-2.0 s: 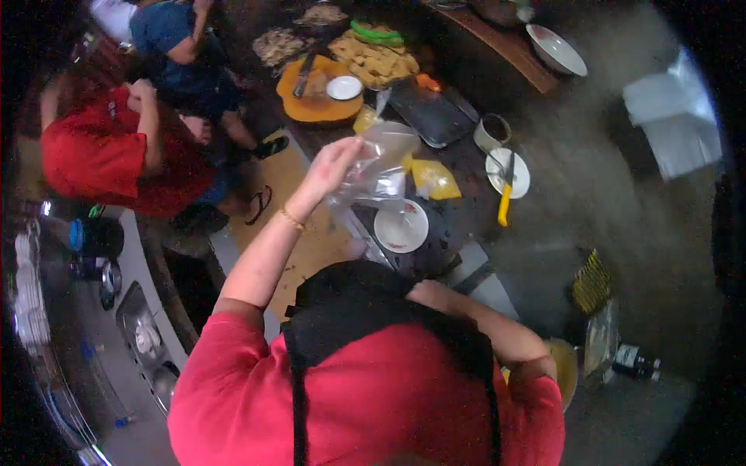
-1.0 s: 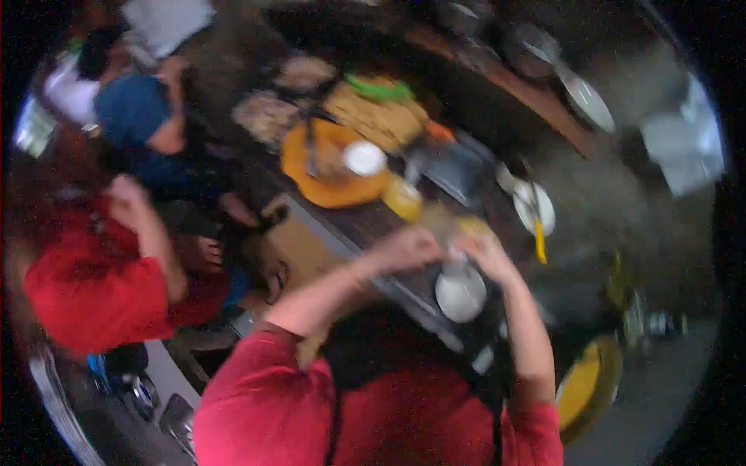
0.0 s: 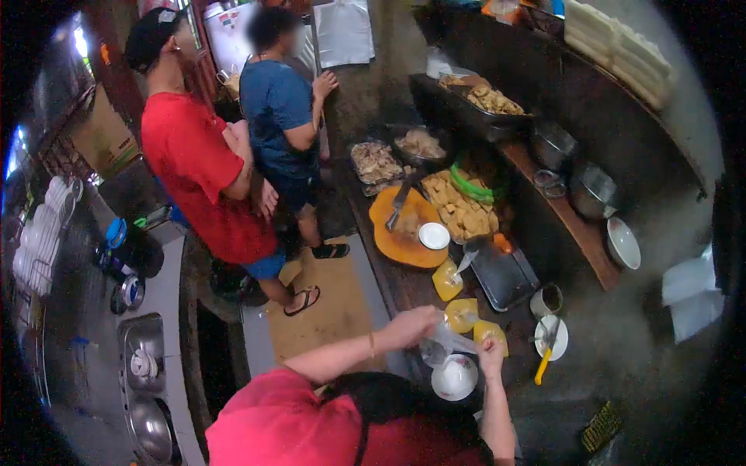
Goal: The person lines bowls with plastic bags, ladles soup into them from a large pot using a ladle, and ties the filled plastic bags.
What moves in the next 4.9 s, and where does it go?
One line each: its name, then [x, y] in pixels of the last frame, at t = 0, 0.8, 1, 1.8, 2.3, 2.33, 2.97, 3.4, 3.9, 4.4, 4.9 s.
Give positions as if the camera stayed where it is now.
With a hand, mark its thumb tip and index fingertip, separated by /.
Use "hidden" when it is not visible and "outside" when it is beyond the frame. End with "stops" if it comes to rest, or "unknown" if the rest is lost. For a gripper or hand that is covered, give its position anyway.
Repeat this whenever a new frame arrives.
clear plastic bag: [445, 344] [307, 330] [274, 349] [330, 161] hidden hidden hidden hidden hidden [420, 130] [436, 207]
left hand: [427, 321]/[424, 321] [290, 337]/[287, 334] [262, 336]/[263, 337] [332, 169]/[331, 164] [358, 171]/[366, 166] [358, 170]/[366, 166] [353, 161]/[363, 158] [342, 159]/[352, 155] [360, 162]/[372, 158] [414, 159]/[435, 152] [437, 212]/[459, 216]
right hand: [477, 341]/[484, 343] [467, 370]/[468, 371] [404, 317]/[406, 316] [319, 162]/[318, 158] [346, 157]/[346, 158] [343, 156]/[343, 157] [326, 146]/[327, 147] [313, 133]/[315, 125] [312, 91]/[314, 93] [453, 254]/[452, 257] [441, 269]/[444, 272]

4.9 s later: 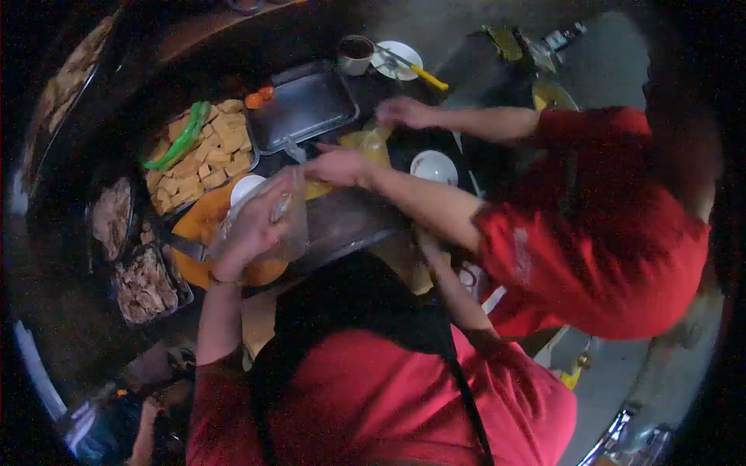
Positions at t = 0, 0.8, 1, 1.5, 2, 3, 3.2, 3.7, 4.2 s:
clear plastic bag: [270, 219] [241, 125] [289, 131] [335, 98] [396, 86] [481, 60] [504, 63] [484, 84] [517, 83]
white bowl with red flower pattern: [434, 171] [406, 161] [416, 117] [367, 131] [397, 99] [469, 70] [485, 73] [486, 86] [517, 85]
long-handled metal ladle: hidden [546, 107] [546, 107] [546, 107] [546, 107] [546, 107] [546, 107] [576, 117] [583, 108]
left hand: [281, 217]/[287, 176] [260, 171]/[277, 129] [320, 169]/[338, 132] [380, 160]/[402, 134] [396, 118]/[390, 114] [460, 55]/[452, 56] [472, 60]/[468, 60] [488, 80]/[473, 75] [522, 74]/[508, 71]
right hand: [326, 197]/[324, 193] [419, 181]/[427, 167] [431, 148]/[448, 133] [404, 138]/[410, 117] [427, 105]/[423, 106] [495, 63]/[496, 50] [531, 63]/[535, 51] [583, 105]/[582, 108] [597, 100]/[596, 103]

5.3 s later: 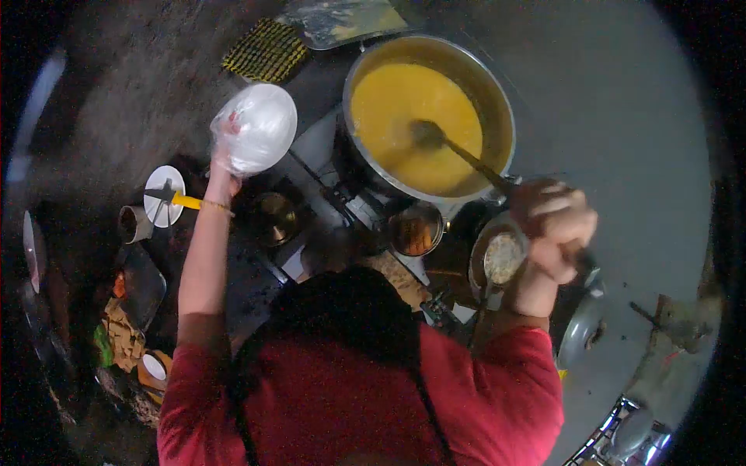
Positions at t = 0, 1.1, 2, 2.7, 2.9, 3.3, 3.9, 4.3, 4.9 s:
clear plastic bag: [252, 130] [372, 96] [323, 97] [383, 85] [375, 74] [324, 96] [381, 87] [359, 105] [212, 268]
white bowl with red flower pattern: [258, 128] [386, 95] [339, 93] [395, 83] [388, 72] [339, 91] [393, 85] [354, 108] [188, 293]
long-handled metal ladle: [490, 175] [555, 165] [511, 153] [571, 165] [551, 165] [520, 158] [563, 167] [551, 164] [349, 138]
left hand: [234, 116]/[242, 114] [354, 76]/[354, 90] [295, 82]/[305, 88] [353, 66]/[363, 71] [341, 55]/[355, 60] [295, 77]/[308, 84] [356, 73]/[364, 78] [316, 98]/[329, 96] [191, 275]/[200, 268]
right hand: [530, 242]/[545, 234] [670, 306]/[655, 309] [602, 184]/[590, 199] [652, 338]/[640, 331] [622, 281]/[612, 270] [608, 190]/[595, 203] [664, 309]/[646, 312] [626, 227]/[615, 225] [323, 126]/[336, 118]

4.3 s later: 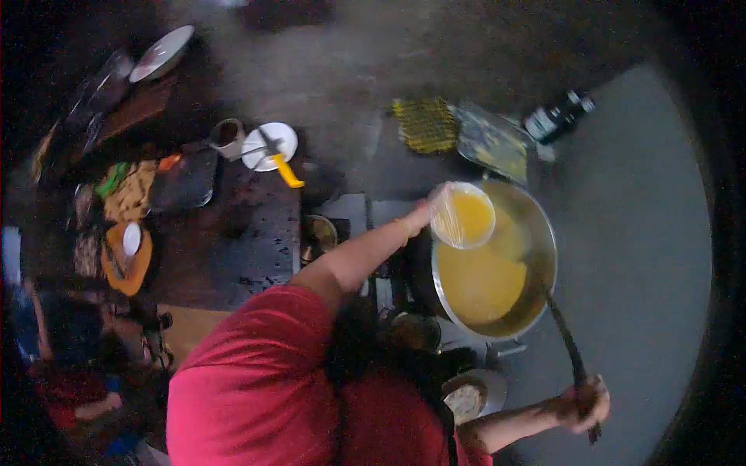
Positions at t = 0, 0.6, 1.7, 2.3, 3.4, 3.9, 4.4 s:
clear plastic bag: [460, 216] [255, 230] [205, 231] [205, 231] [219, 258] [219, 243] [205, 234]
white bowl with red flower pattern: [463, 216] [235, 227] [175, 236] stops
long-handled metal ladle: [564, 332] [444, 232] [416, 227] stops
small metal spoon: hidden [238, 140] [244, 142] [230, 206] [241, 138] stops
left hand: [441, 188]/[446, 193] [235, 217]/[244, 221] [178, 238]/[183, 238] [183, 241]/[187, 239] [185, 259]/[189, 252] [195, 250]/[195, 246] [187, 229]/[183, 218]
right hand: [594, 397]/[587, 394] [435, 210]/[447, 213] [242, 135]/[242, 138] [220, 199]/[217, 196] [190, 231]/[196, 235] [217, 220]/[221, 222] [190, 219]/[192, 216]

